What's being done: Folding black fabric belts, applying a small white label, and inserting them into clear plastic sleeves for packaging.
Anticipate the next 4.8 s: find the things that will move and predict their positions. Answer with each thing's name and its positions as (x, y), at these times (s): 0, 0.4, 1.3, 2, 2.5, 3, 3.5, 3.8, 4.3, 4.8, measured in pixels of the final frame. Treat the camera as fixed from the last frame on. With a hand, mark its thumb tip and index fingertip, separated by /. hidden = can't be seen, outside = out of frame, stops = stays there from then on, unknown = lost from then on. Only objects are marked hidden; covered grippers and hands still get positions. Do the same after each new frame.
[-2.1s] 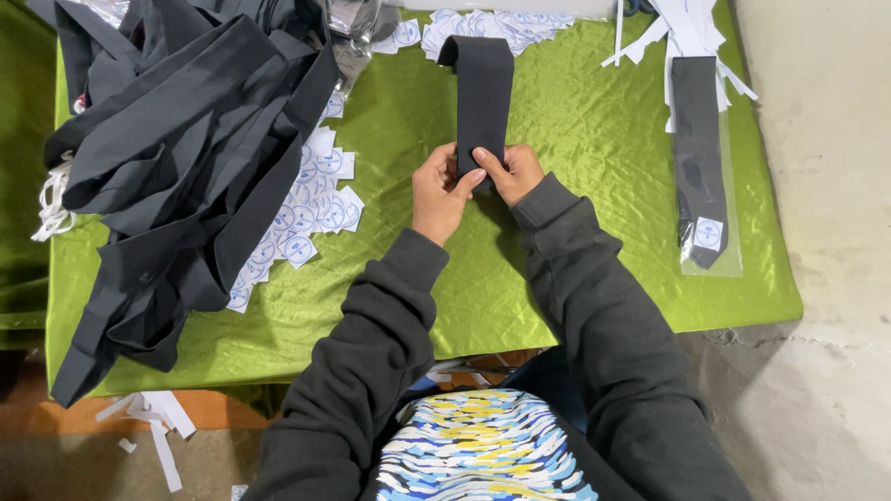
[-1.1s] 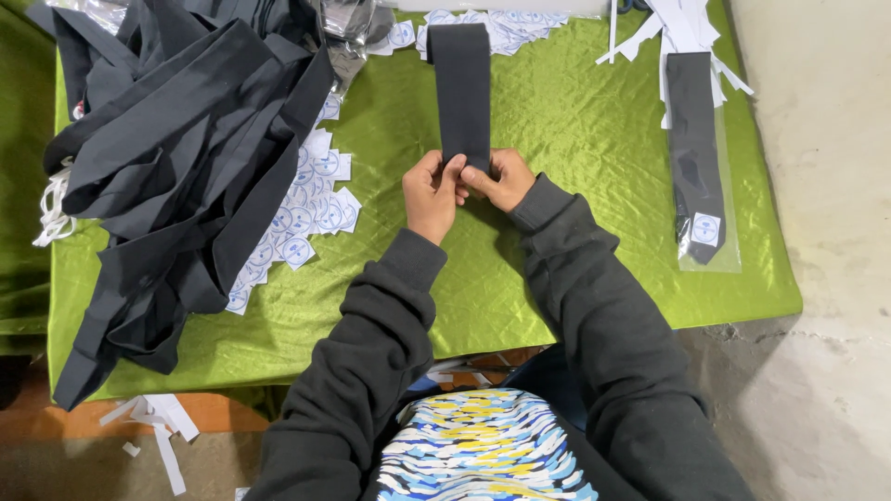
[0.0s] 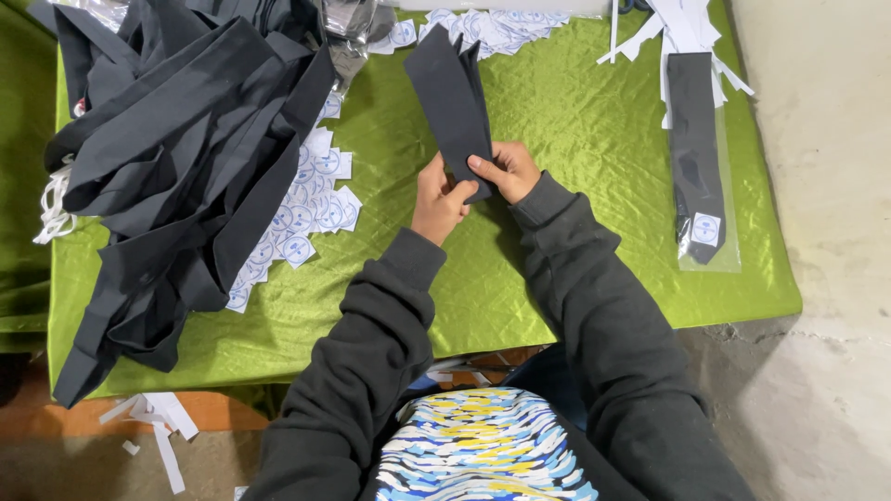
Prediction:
black fabric tie: (452, 111) (470, 125) (477, 175) (477, 203) (481, 206) (477, 221) (473, 232) (473, 230) (482, 219) (489, 224)
left hand: (475, 174)/(474, 163) (484, 169)/(475, 141) (465, 167)/(463, 154) (467, 157)/(468, 140) (487, 169)/(485, 150) (487, 185)/(486, 157) (483, 190)/(491, 169) (480, 169)/(482, 167) (497, 196)/(459, 138) (485, 343)/(475, 284)
right hand: (462, 153)/(469, 169) (480, 143)/(482, 167) (480, 143)/(483, 156) (473, 134)/(474, 154) (489, 131)/(495, 161) (479, 139)/(487, 141) (490, 122)/(490, 143) (488, 127)/(483, 129) (486, 132)/(496, 115) (487, 136)/(488, 123)

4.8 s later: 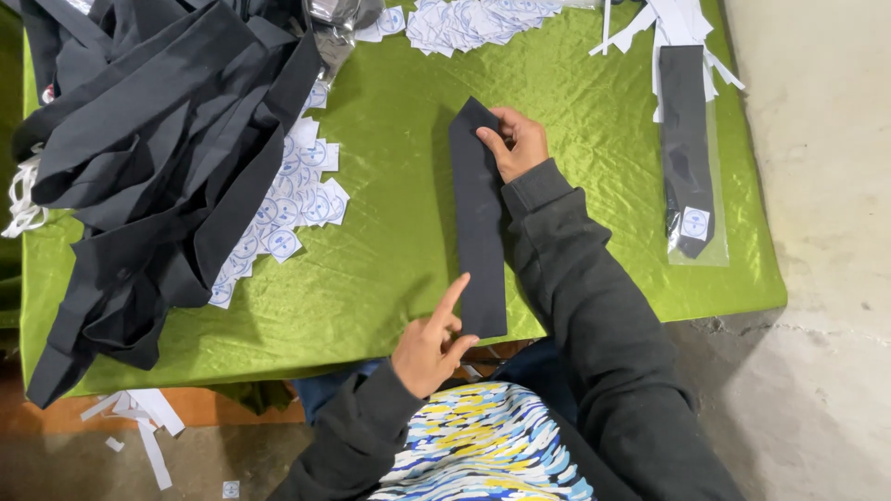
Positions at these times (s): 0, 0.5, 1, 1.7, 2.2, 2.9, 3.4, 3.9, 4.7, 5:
small white label with blue logo: hidden hidden hidden (277, 228) (464, 153) stops
left hand: (474, 339)/(465, 280) (278, 262)/(264, 239) (277, 256)/(281, 262) (262, 238)/(248, 235) (441, 147)/(456, 145) (455, 151)/(466, 149) (450, 149)/(465, 135) (458, 157)/(458, 133) (458, 156)/(458, 140) (457, 157)/(457, 141)
right hand: (477, 128)/(479, 115) (500, 114)/(510, 88) (557, 92)/(547, 97) (548, 93)/(537, 100) (528, 96)/(519, 105) (482, 135)/(481, 119) (477, 141)/(484, 147) (485, 145)/(494, 151) (481, 139)/(487, 142) (482, 142)/(488, 146)

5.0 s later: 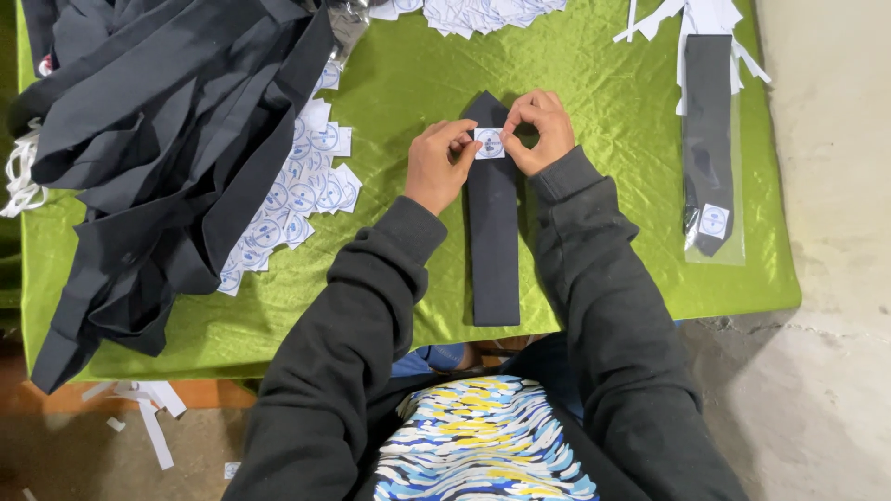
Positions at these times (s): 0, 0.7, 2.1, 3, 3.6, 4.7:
left hand: (476, 143)/(476, 127) (471, 146)/(472, 134) (468, 148)/(474, 136) (429, 126)/(436, 116) (413, 107)/(419, 98) (420, 88)/(426, 79)
right hand: (501, 129)/(507, 133) (510, 131)/(516, 135) (483, 151)/(489, 121) (527, 104)/(528, 91) outside outside

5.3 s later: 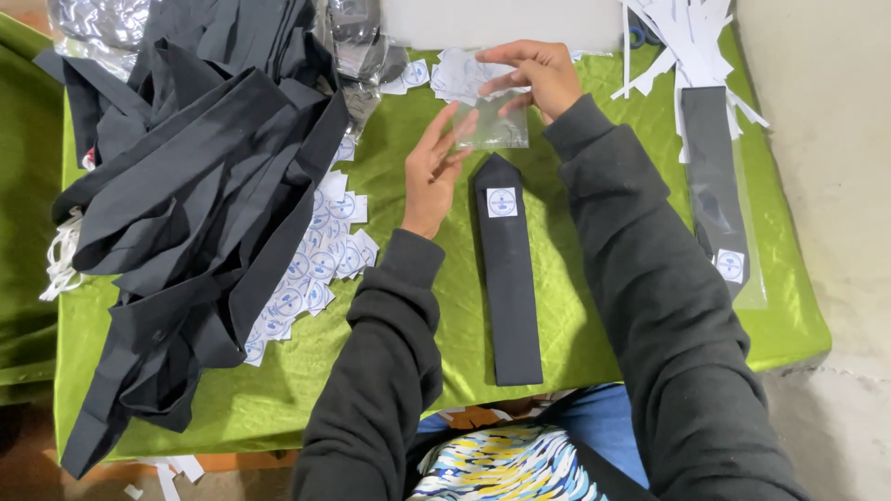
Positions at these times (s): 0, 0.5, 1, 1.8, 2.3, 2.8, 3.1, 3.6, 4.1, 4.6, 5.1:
clear plastic sleeve: (493, 100) (505, 52) (441, 54) (461, 110) (453, 122) (459, 114) (459, 114) (467, 117) (458, 123) (467, 121) (465, 119)
left hand: (459, 159)/(452, 104) (458, 148)/(409, 94) (476, 146)/(414, 91) (460, 154)/(431, 114) (461, 148)/(426, 112) (468, 145)/(435, 113) (465, 144)/(436, 112) (464, 160)/(423, 114) (436, 149)/(441, 145) (440, 147)/(439, 138) (441, 146)/(437, 134)
right hand: (512, 71)/(487, 48) (498, 65)/(500, 61) (483, 66)/(469, 44) outside (478, 164)/(485, 143) (475, 163)/(488, 150) (477, 163)/(485, 146) (496, 143)/(497, 140) (497, 156)/(507, 128) (496, 190)/(510, 175) (493, 188)/(503, 148)

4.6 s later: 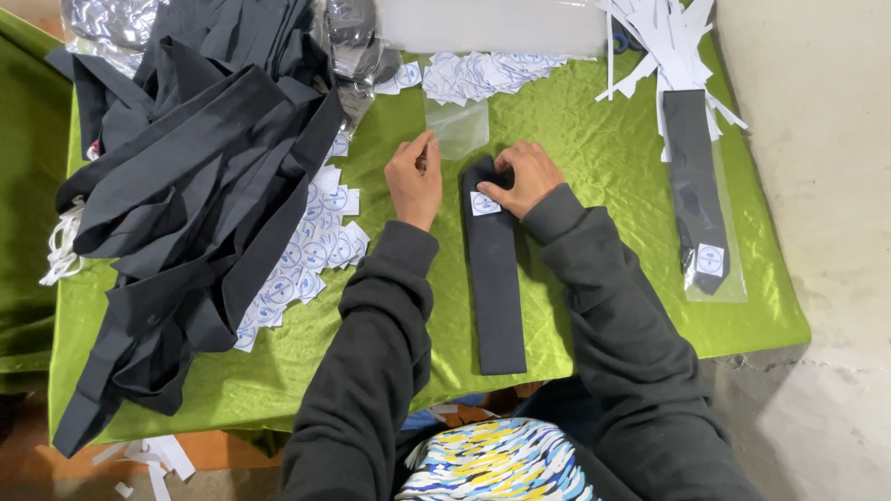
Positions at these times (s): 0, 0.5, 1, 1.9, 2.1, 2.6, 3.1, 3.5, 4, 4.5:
left hand: (430, 144)/(431, 137) (431, 144)/(429, 133) (430, 145)/(426, 132) (435, 152)/(422, 127) (442, 158)/(428, 128) (449, 173)/(430, 124) (453, 189)/(430, 122) (457, 177)/(437, 124) (468, 175)/(430, 119) (460, 168)/(433, 124)
right hand: (485, 188)/(499, 173) (482, 185)/(492, 147) (482, 198)/(507, 176) (467, 198)/(482, 163) (469, 191)/(493, 149) (478, 172)/(511, 129) (482, 170)/(522, 121) (475, 177)/(500, 132) (476, 174)/(503, 130) (481, 170)/(497, 141)

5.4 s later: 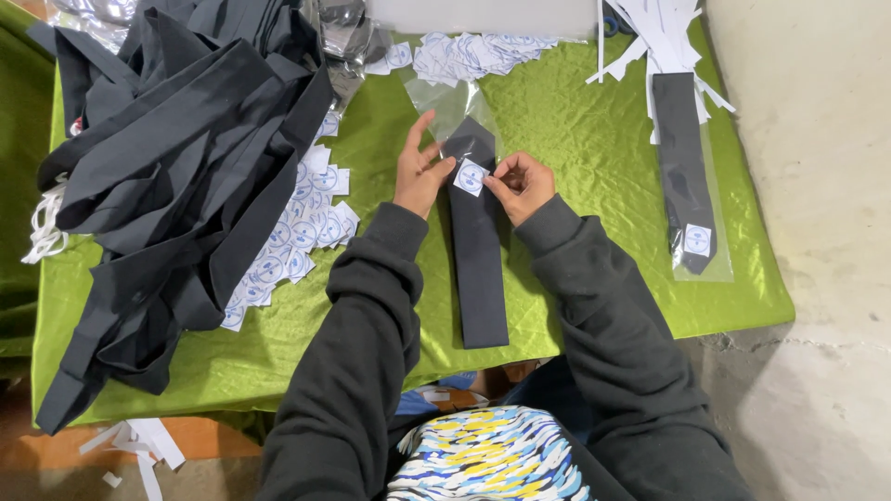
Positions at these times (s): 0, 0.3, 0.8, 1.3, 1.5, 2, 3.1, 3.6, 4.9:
black fabric tie: (477, 232) (478, 232) (484, 229) (483, 229) (481, 230) (480, 231) (478, 229) (474, 226) (490, 206)
small white label with blue logo: (471, 177) (471, 178) (476, 174) (471, 173) (468, 174) (470, 173) (472, 171) (468, 166) (479, 148)
clear plastic sleeve: (452, 113) (447, 109) (447, 106) (447, 108) (445, 109) (449, 113) (451, 131) (451, 145) (481, 189)
left hand: (456, 157)/(434, 107) (455, 150)/(430, 105) (456, 149)/(419, 102) (450, 137)/(448, 127) (448, 139)/(450, 126) (452, 143)/(453, 127) (461, 154)/(453, 133) (468, 191)/(458, 170) (497, 264)/(483, 224)
right hand: (487, 176)/(498, 173) (486, 175)/(503, 166) (488, 175)/(513, 167) (484, 170)/(500, 180) (480, 180)/(488, 166) (483, 179)/(476, 163) (484, 337)/(486, 289) (502, 313)/(484, 307) (510, 307)/(515, 285)

